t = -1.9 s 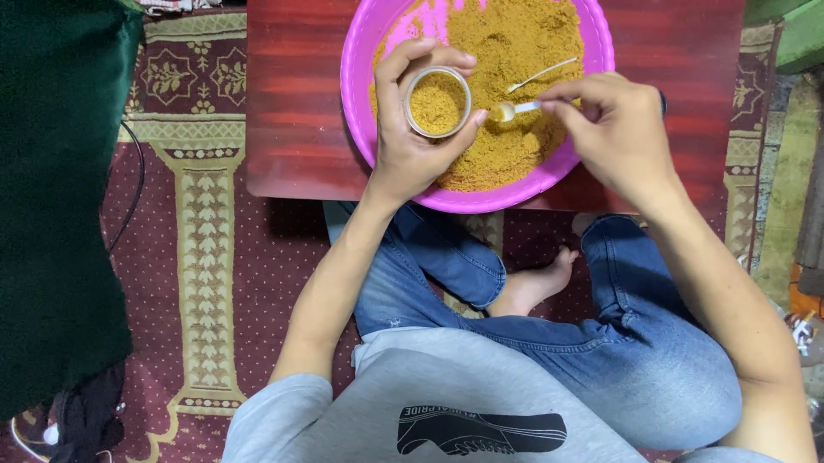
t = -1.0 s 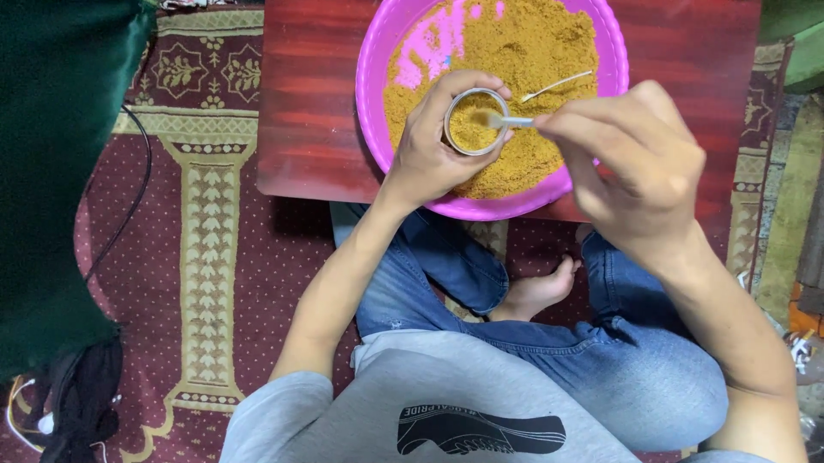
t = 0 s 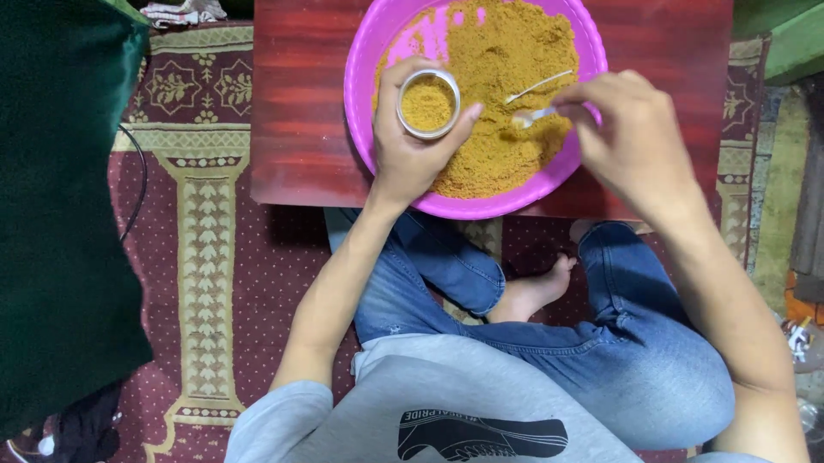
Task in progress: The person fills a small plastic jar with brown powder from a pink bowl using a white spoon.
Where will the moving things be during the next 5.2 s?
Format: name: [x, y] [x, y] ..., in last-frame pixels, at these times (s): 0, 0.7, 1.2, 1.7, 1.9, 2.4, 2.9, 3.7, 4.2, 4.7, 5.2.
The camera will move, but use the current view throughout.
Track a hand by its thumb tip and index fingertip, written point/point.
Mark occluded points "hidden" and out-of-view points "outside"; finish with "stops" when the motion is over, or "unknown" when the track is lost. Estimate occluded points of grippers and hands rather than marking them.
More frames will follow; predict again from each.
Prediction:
small clear plastic jar: [427, 104] [440, 111] [422, 107] [428, 111] [431, 113] [430, 115] [441, 115] [463, 129] [466, 129] [456, 123] [468, 119]
white plastic spoon: [541, 113] [563, 119] [495, 149] [476, 147] [485, 143] [503, 160] [515, 144] [495, 119] [489, 128] [483, 119] [479, 114]
left hand: [473, 112]/[432, 64] [482, 123]/[445, 72] [468, 112]/[424, 68] [474, 116]/[430, 70] [478, 117]/[434, 73] [475, 120]/[433, 75] [484, 126]/[445, 73] [508, 153]/[475, 89] [504, 148]/[481, 88] [506, 147]/[465, 85] [500, 148]/[475, 76]
right hand: [571, 116]/[559, 101] [593, 112]/[580, 105] [525, 146]/[506, 138] [508, 145]/[489, 138] [516, 138]/[499, 128] [529, 156]/[518, 150] [542, 139]/[526, 133] [538, 122]/[524, 115] [520, 135]/[515, 124] [510, 125]/[506, 125] [509, 128]/[496, 121]

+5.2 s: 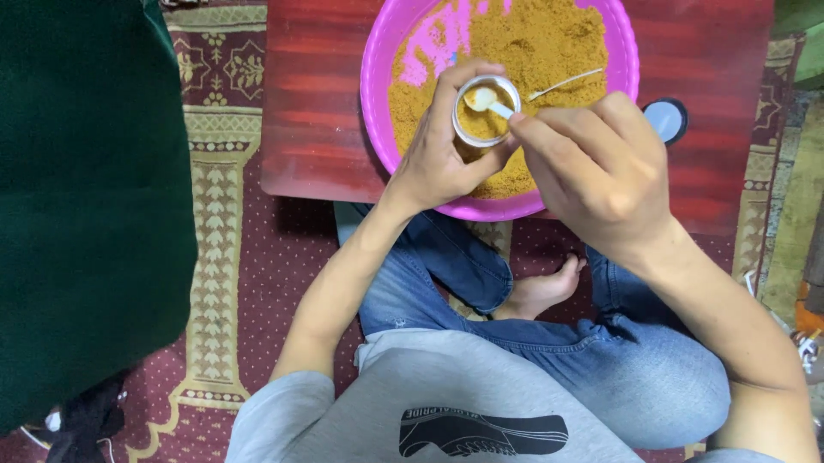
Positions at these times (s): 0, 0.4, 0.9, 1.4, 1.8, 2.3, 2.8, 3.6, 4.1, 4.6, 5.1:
small clear plastic jar: [485, 113] [490, 110] [500, 97] [492, 99] [493, 97] [496, 91] [497, 100] [499, 93] [497, 92] [496, 100] [490, 95]
white plastic spoon: [500, 108] [508, 105] [529, 89] [521, 93] [514, 99] [528, 90] [519, 100] [534, 96] [536, 92] [523, 99] [522, 98]
left hand: [515, 145]/[496, 68] [521, 142]/[507, 67] [534, 132]/[519, 53] [532, 125]/[504, 56] [530, 126]/[507, 53] [529, 121]/[516, 45] [526, 128]/[499, 60] [526, 123]/[494, 40] [528, 122]/[510, 35] [539, 126]/[515, 50] [533, 120]/[511, 44]
right hand: [529, 124]/[518, 117] [539, 126]/[527, 116] [570, 90]/[548, 101] [564, 93]/[539, 106] [548, 101]/[532, 112] [567, 89]/[547, 106] [551, 105]/[532, 115] [567, 98]/[549, 112] [565, 114]/[558, 101] [553, 121]/[541, 110] [571, 120]/[553, 104]

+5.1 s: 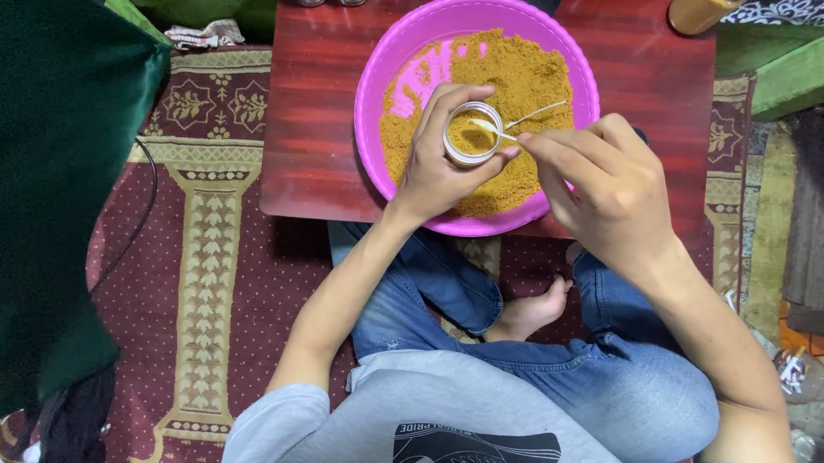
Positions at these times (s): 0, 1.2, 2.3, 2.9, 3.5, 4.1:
small clear plastic jar: [472, 134] [478, 150] [476, 142] [477, 147] [479, 155] [484, 154]
white plastic spoon: [501, 134] [497, 156] [499, 134] [487, 141] [490, 147] [499, 141]
left hand: [512, 154]/[489, 91] [519, 171]/[494, 101] [509, 165]/[493, 103] [507, 178]/[495, 116] [513, 186]/[510, 117] [502, 188]/[505, 117]
right hand: [545, 152]/[528, 138] [537, 168]/[520, 153] [532, 152]/[513, 139] [520, 162]/[502, 149] [515, 162]/[501, 152] [532, 157]/[511, 145]

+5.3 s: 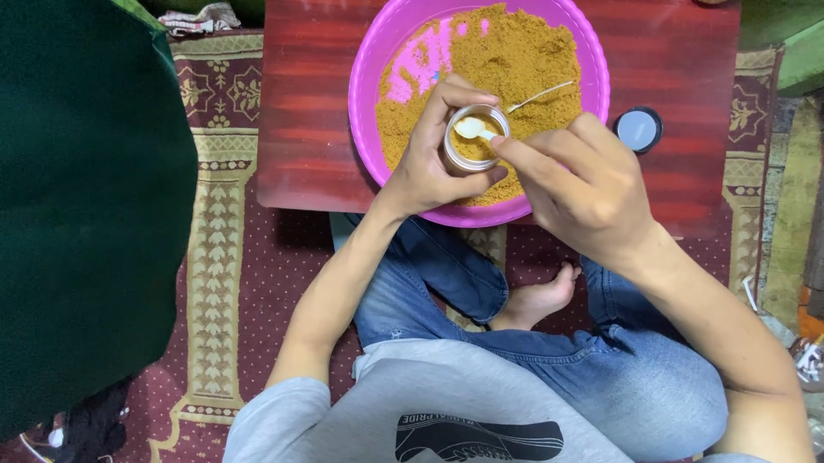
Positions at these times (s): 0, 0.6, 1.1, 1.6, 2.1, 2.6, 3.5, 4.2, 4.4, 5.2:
white plastic spoon: [487, 135] [501, 126] [495, 128] [484, 135] [490, 133] [487, 132] [494, 122] stops
left hand: [501, 172]/[491, 102] [494, 178]/[506, 100] [507, 182]/[502, 99] [503, 173]/[488, 106] [496, 180]/[502, 94] [492, 182]/[509, 89] [508, 153]/[495, 78] [520, 161]/[518, 75] [520, 163]/[514, 63] [516, 159]/[510, 56]
right hand: [519, 154]/[496, 142] [537, 143]/[514, 133] [528, 147]/[509, 134] [515, 152]/[493, 144] [525, 151]/[504, 142] [522, 150]/[501, 139] [534, 124]/[503, 131] [530, 122]/[499, 127] stops

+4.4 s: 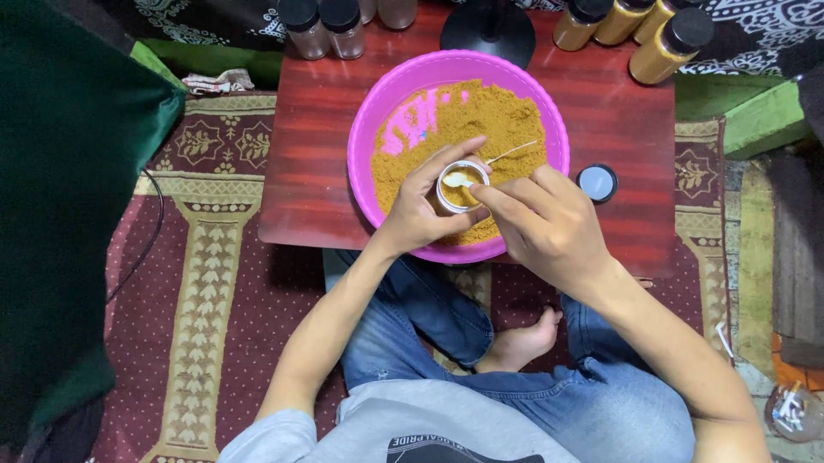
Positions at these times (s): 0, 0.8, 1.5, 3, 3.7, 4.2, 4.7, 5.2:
left hand: [494, 219]/[484, 142] [491, 216]/[481, 136] [489, 211]/[471, 138] [486, 214]/[471, 141] [491, 221]/[466, 145] [480, 222]/[467, 146] [486, 221]/[468, 151] [478, 216]/[459, 152]

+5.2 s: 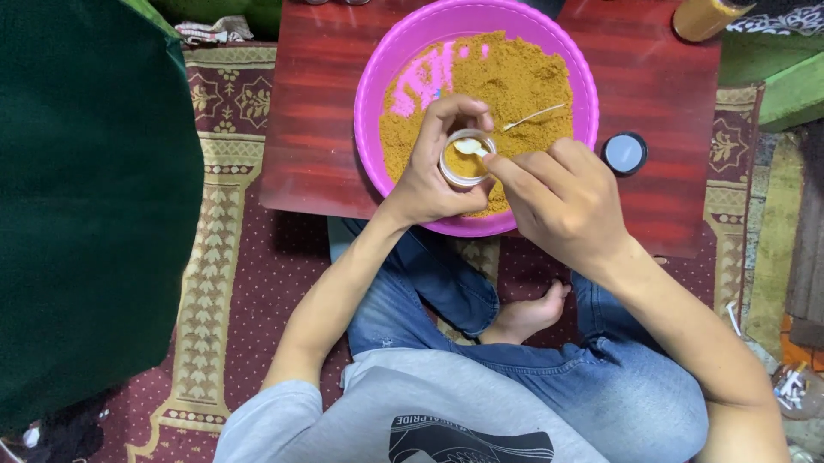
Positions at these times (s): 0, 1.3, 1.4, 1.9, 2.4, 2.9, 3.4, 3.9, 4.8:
small clear plastic jar: [467, 157] [464, 158] [466, 160] [467, 165] [459, 156] [477, 151] [498, 127] [469, 137] [470, 150]
white plastic spoon: [479, 150] [494, 149] [490, 152] [480, 155] [526, 118] [501, 89] [553, 61] [543, 95] [482, 140]
left hand: [497, 179]/[481, 105] [485, 178]/[455, 106] [496, 180]/[456, 105] [493, 183]/[461, 110] [486, 170]/[444, 99] [503, 181]/[448, 86] [509, 171]/[501, 96] [504, 174]/[483, 97] [500, 175]/[478, 120]
right hand: [515, 156]/[488, 158] [527, 160]/[511, 152] [524, 166]/[505, 157] [508, 169]/[491, 160] [553, 138]/[538, 116] [492, 193]/[508, 95] [498, 169]/[559, 69] [568, 126]/[557, 94] [517, 163]/[492, 145]

